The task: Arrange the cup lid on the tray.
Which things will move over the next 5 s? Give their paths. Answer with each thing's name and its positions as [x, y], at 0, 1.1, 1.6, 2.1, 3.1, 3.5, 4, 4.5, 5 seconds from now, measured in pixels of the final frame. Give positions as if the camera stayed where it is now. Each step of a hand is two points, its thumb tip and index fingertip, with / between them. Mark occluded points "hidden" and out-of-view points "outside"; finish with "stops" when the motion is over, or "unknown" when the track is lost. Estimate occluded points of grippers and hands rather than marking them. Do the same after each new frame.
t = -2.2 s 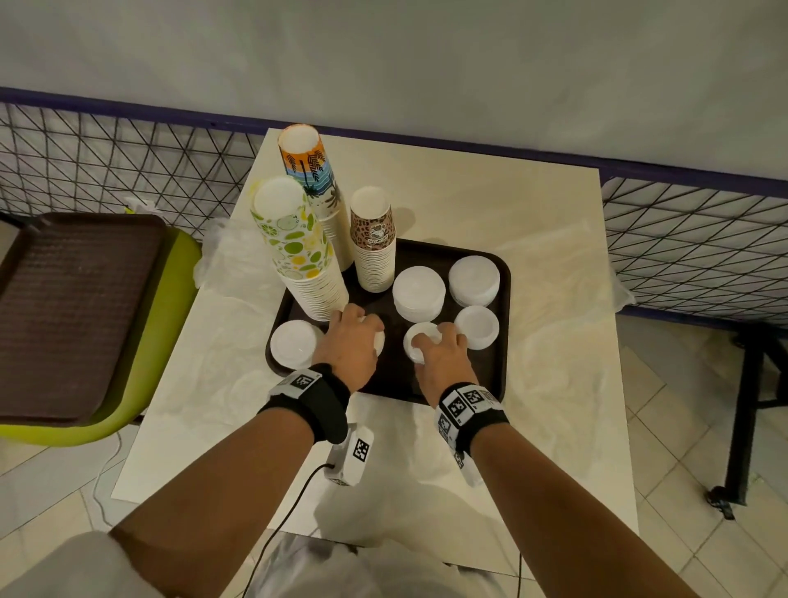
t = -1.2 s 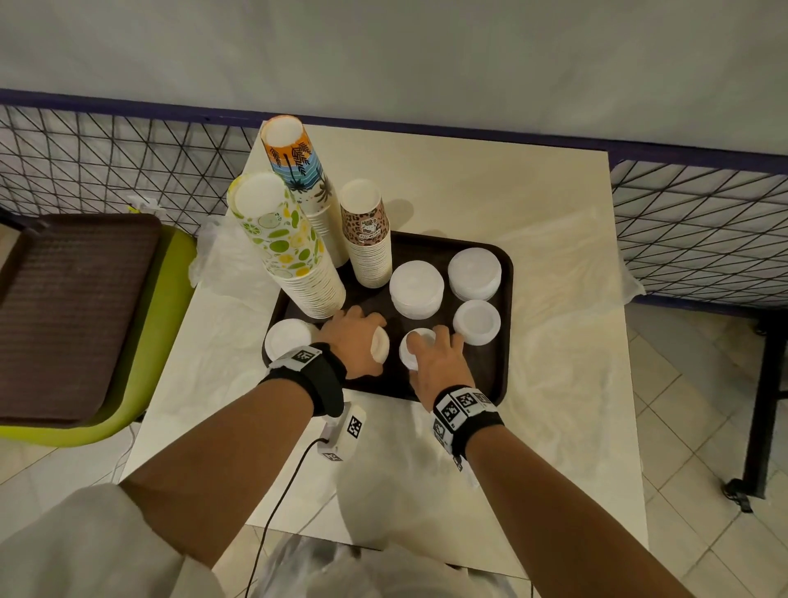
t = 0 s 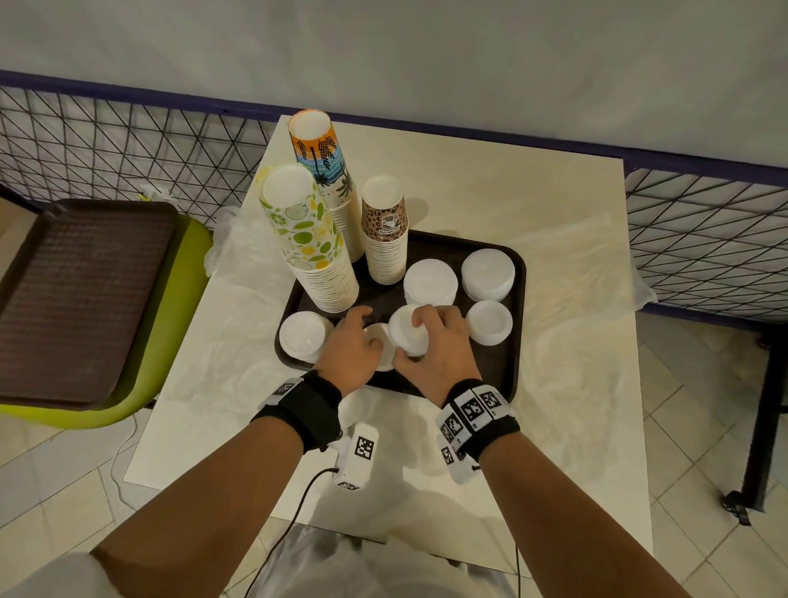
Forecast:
stack of white cup lids: [410, 329] [382, 340] [389, 342] stops
left hand: [376, 339]/[368, 309] [370, 333]/[369, 318] [378, 339]/[377, 336] [373, 339]/[375, 337] [366, 339]/[369, 333] [377, 331]/[368, 320] [431, 321]/[435, 308] [472, 321]/[459, 324] [476, 324]/[461, 308]
right hand: [398, 356]/[413, 324] [392, 341]/[397, 329] [403, 345]/[402, 333] [399, 344]/[407, 332] [400, 344]/[410, 325] [405, 341]/[415, 324] [514, 328]/[511, 313] [490, 331]/[498, 310] [481, 338]/[493, 311]

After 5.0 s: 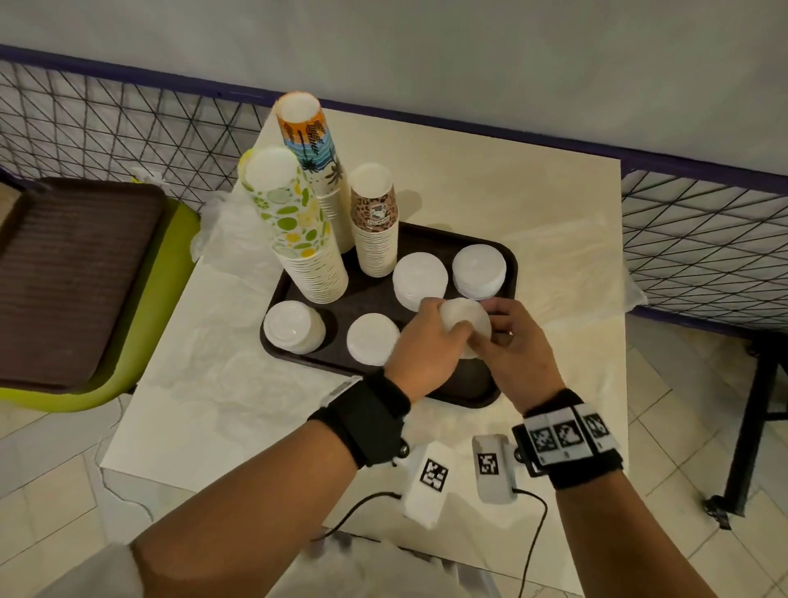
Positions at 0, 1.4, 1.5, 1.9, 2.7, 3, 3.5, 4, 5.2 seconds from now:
stack of white cup lids: [465, 323] [297, 313] [297, 312] [297, 321] stops
stack of white cup lids: [420, 280] [420, 280] [420, 280] [420, 280] [422, 277] [425, 286] [428, 289] [430, 312] hidden
stack of white cup lids: [479, 270] [479, 270] [479, 270] [479, 270] [474, 268] [470, 275] [489, 274] [455, 294] [461, 323]
left hand: [462, 319]/[448, 303] [280, 310]/[285, 301] [281, 310]/[286, 301] [263, 304]/[257, 290] [437, 299]/[425, 268] [427, 295]/[425, 271] [435, 292]/[433, 277] [421, 290]/[428, 283] [467, 307]/[437, 307]
right hand: [467, 333]/[480, 307] [307, 314]/[320, 305] [307, 313]/[321, 305] [321, 316]/[325, 303] [458, 300]/[465, 240] [458, 302]/[467, 253] [473, 300]/[489, 254] [440, 317]/[455, 262] [479, 309]/[477, 310]

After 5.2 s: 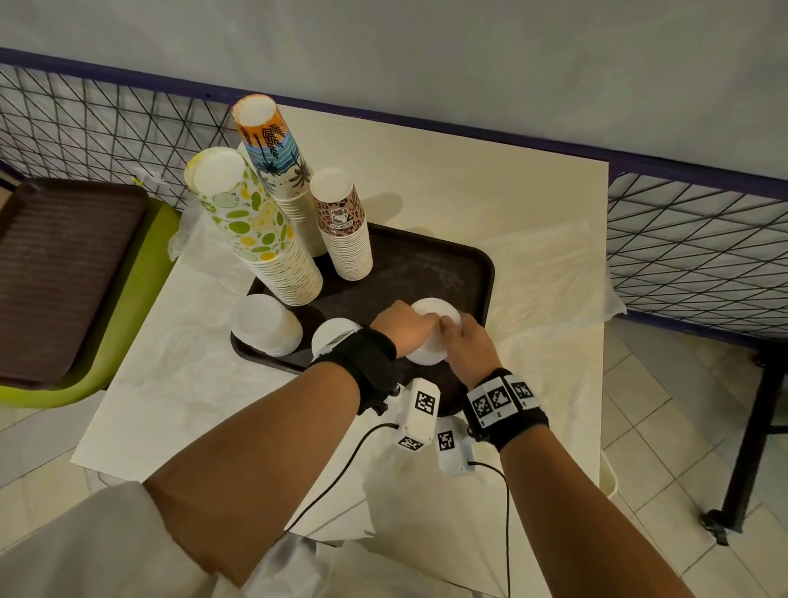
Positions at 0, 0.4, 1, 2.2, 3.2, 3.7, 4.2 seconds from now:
stack of white cup lids: [335, 338] [335, 338] [335, 338] [345, 345] [356, 341] stops
stack of white cup lids: [432, 328] [434, 340] [420, 349] [413, 355] [435, 353] [430, 354] [435, 358]
left hand: [435, 313]/[408, 311] [433, 328]/[409, 338] [418, 343]/[400, 353] [355, 366]/[341, 314] [359, 370]/[365, 324] [371, 375]/[370, 325] [346, 328]/[344, 302]
right hand: [446, 315]/[448, 315] [446, 331]/[455, 323] [430, 342]/[440, 334] [399, 349]/[431, 293] [407, 375]/[424, 324] [391, 360]/[425, 310] [355, 361]/[376, 337]

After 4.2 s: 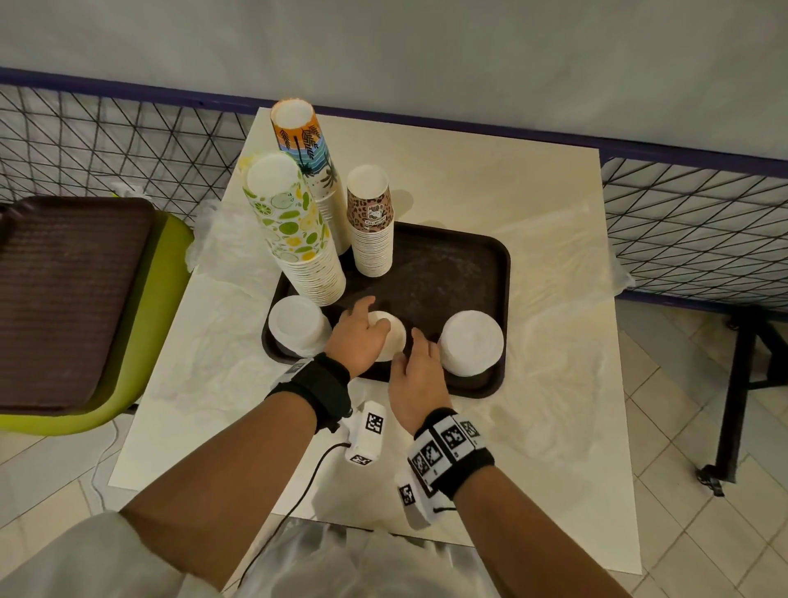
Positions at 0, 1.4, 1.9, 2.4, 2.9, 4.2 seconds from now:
stack of white cup lids: [384, 335] [227, 322] [257, 315] [322, 323] [315, 327] [326, 331]
stack of white cup lids: [299, 324] [300, 324] [311, 326] [374, 336] [381, 339] [392, 325]
left hand: [382, 322]/[373, 297] [214, 306]/[232, 305] [233, 294]/[263, 304] [307, 305]/[322, 307] [315, 315]/[301, 304] [337, 323]/[310, 305]
right hand: [399, 351]/[413, 328] [298, 309]/[337, 303] [297, 318]/[320, 313] [363, 325]/[383, 322] [366, 333]/[411, 297] [365, 350]/[379, 284]

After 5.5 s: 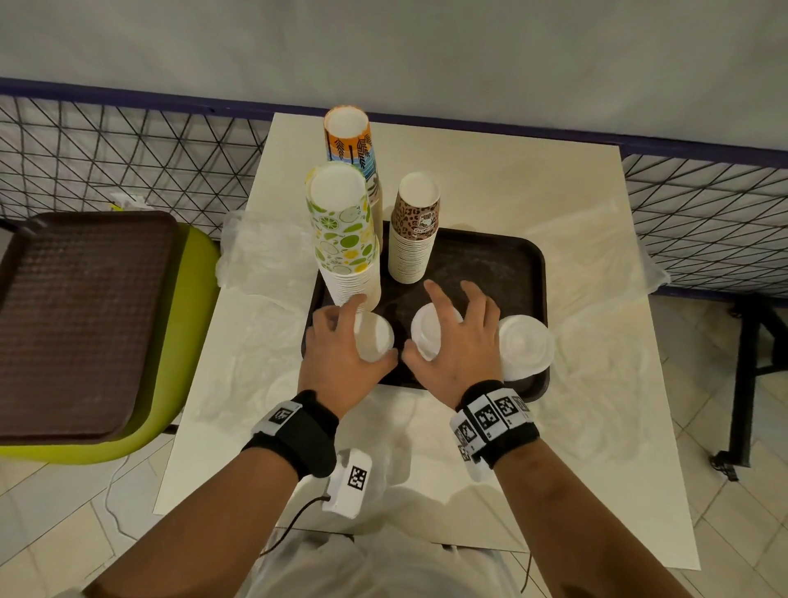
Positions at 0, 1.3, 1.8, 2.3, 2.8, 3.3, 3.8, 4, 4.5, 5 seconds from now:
stack of citrus-print paper cups: [345, 237] [378, 237] [443, 212] [459, 196] [465, 189] [494, 193] [553, 231] [556, 235] [566, 220] [566, 220]
stack of palm-print paper cups: [353, 154] [353, 154] [353, 154] [353, 154] [353, 154] [353, 154] [353, 154] [353, 154] [364, 190] [398, 180]
stack of leopard-print paper cups: [414, 227] [456, 235] [495, 257] [493, 261] [497, 262] [496, 272] [475, 261] [469, 256] [463, 251] [390, 253]
left hand: [397, 351]/[358, 296] [393, 254]/[366, 206] [466, 226]/[432, 182] [481, 203]/[443, 162] [512, 270]/[492, 211] [500, 276]/[505, 234] [474, 258]/[481, 218] [469, 252]/[476, 208] [375, 157]/[305, 64] [415, 166]/[394, 111]
right hand: [409, 342]/[435, 283] [462, 224]/[454, 178] [500, 246]/[501, 198] [506, 229]/[522, 178] [460, 177]/[466, 104] [496, 188]/[496, 122] [563, 208]/[579, 141] [563, 217]/[591, 141] [445, 243]/[443, 188] [393, 261]/[375, 211]

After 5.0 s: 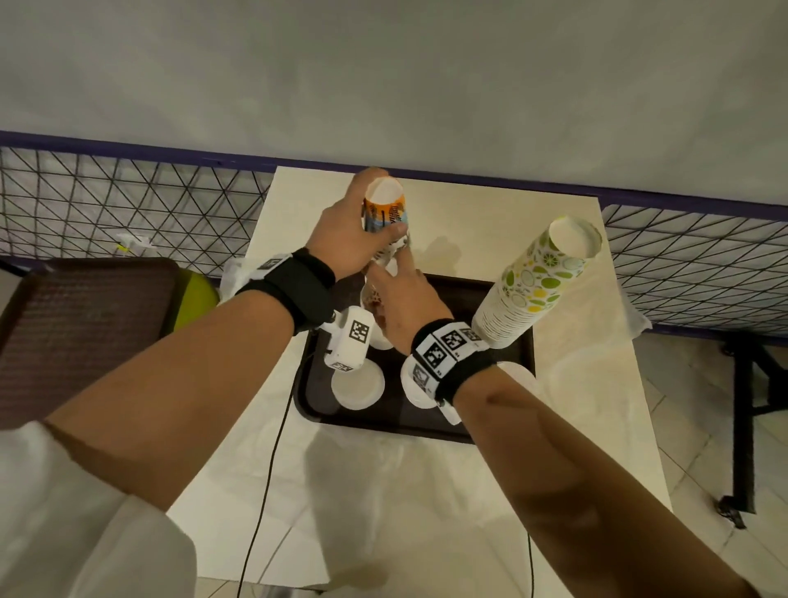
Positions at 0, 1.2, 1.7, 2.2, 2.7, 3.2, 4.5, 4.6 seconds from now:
stack of citrus-print paper cups: [534, 284] [534, 284] [534, 284] [529, 287] [513, 284] [512, 283] [519, 279] [519, 279]
stack of palm-print paper cups: [387, 237] [427, 271] [431, 274] [436, 274] stops
stack of leopard-print paper cups: [378, 306] [354, 281] [364, 278] stops
left hand: [402, 226]/[383, 177] [369, 285]/[350, 241] [378, 284]/[367, 228] [461, 279]/[464, 172] [446, 271]/[454, 205] [449, 274]/[458, 202] [381, 409]/[374, 351] [379, 409]/[375, 351]
right hand: [382, 311]/[366, 265] [424, 258]/[426, 199] [421, 263]/[436, 194] [537, 253]/[566, 195] [519, 266]/[530, 204] [515, 263]/[530, 203] [394, 399]/[414, 337] [400, 396]/[413, 341]

